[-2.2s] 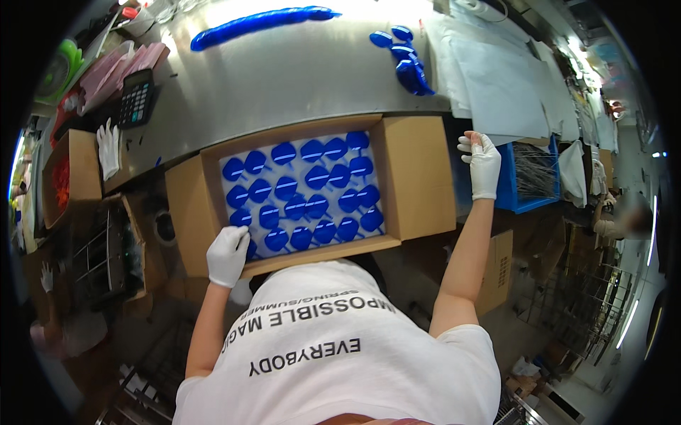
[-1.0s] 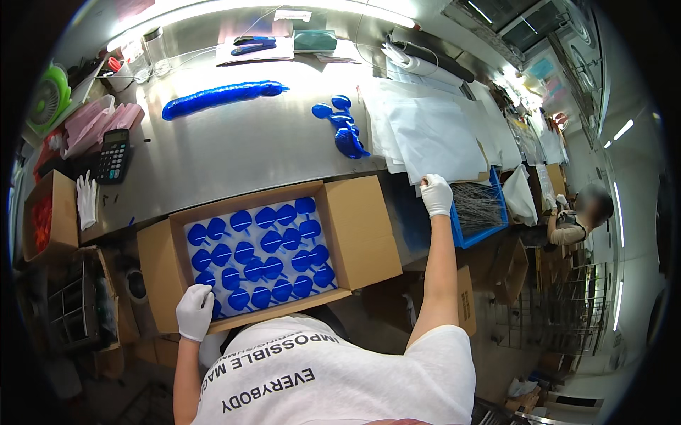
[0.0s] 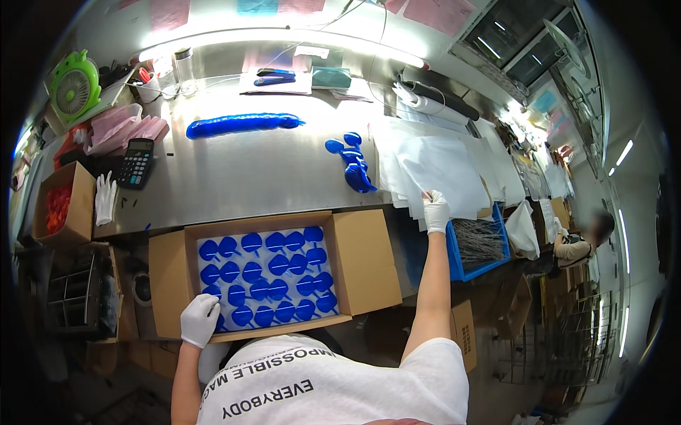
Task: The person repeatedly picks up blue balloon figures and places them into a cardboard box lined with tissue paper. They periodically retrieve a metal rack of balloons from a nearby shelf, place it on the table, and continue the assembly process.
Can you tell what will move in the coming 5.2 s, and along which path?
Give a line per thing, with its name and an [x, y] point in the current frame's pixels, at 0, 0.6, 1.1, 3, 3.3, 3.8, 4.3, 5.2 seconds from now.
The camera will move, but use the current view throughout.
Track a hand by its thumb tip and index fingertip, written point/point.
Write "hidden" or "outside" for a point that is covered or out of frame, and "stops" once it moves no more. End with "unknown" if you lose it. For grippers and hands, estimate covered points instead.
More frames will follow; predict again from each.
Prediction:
white tissue paper sheet: [442, 175] [292, 256] [261, 276] [253, 279] stops
stack of glossy blue balloon-shaped pieces: [244, 122] [244, 122] [244, 122] [224, 264] [220, 308] [221, 298] [231, 286] [216, 312]
left hand: [216, 305]/[215, 301] [234, 262]/[221, 245] [258, 292]/[256, 266] [225, 248]/[223, 236] [217, 288]/[224, 280] [219, 283]/[223, 273] [232, 270]/[231, 259] [215, 294]/[220, 290]
right hand: [417, 192]/[421, 195] [262, 286]/[259, 268] [296, 270]/[296, 250] [238, 259]/[242, 261] [226, 263]/[232, 266] [315, 243]/[323, 245] [305, 246]/[312, 244] [241, 289]/[246, 286]

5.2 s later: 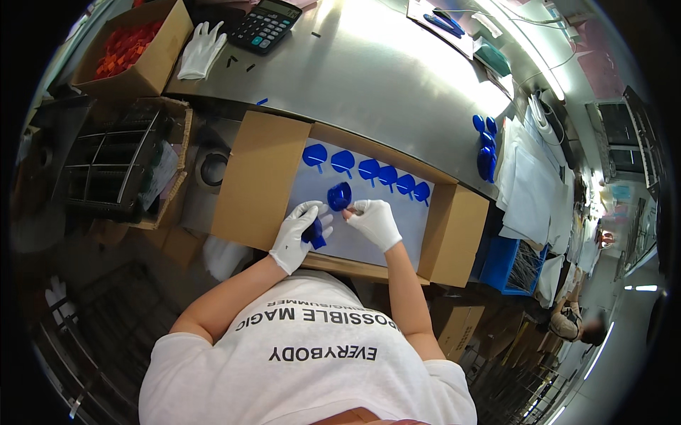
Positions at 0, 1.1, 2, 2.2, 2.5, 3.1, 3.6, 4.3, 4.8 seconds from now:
stack of glossy blue balloon-shaped pieces: [313, 231] [333, 220] [317, 202] [334, 217] [327, 220] hidden hidden hidden hidden
left hand: [314, 209]/[321, 205] [329, 199]/[332, 195] [330, 195]/[332, 189] [347, 209]/[345, 207] [339, 211]/[338, 203] [323, 197]/[327, 188] [347, 225]/[350, 211] [352, 217]/[356, 193] [331, 215]/[331, 199]
right hand: [342, 212]/[345, 211] [341, 234]/[342, 233] [397, 244]/[402, 244] [341, 240]/[340, 234] [329, 245]/[331, 241] [379, 261]/[381, 261] [392, 241]/[392, 242] [389, 226]/[391, 223] [435, 209]/[432, 212]

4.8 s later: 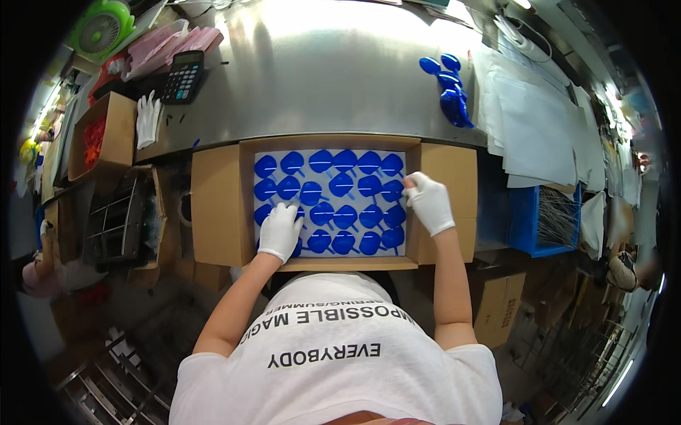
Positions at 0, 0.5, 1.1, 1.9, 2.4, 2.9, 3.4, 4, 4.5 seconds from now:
white tissue paper sheet: [534, 136] [544, 135] [536, 137] [336, 196] [330, 203] [335, 189] [339, 194] stops
left hand: [301, 218]/[297, 202] [296, 207]/[295, 201] [285, 226]/[285, 221] [262, 198]/[248, 181] [334, 222]/[334, 190] [346, 230]/[360, 205] [349, 211]/[363, 189] [351, 339]/[352, 333] [366, 341]/[361, 341]
right hand: [408, 179]/[409, 183] [510, 139]/[515, 144] [504, 160]/[501, 162] [375, 203]/[375, 191] [366, 188]/[367, 175] [412, 229]/[422, 214] [407, 377]/[414, 371] [404, 361]/[403, 360] [415, 361]/[410, 364]

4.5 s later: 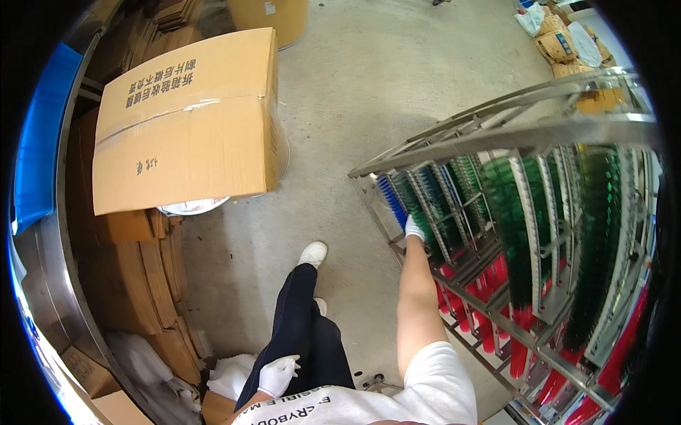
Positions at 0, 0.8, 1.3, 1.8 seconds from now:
metal rack of blue pieces: [394, 202] [350, 257] [260, 399] hidden
left hand: [292, 361]/[298, 359] [301, 353]/[306, 349] outside/[247, 410] outside
right hand: [409, 207]/[417, 209] [363, 264]/[367, 262] [322, 412]/[332, 406] unknown

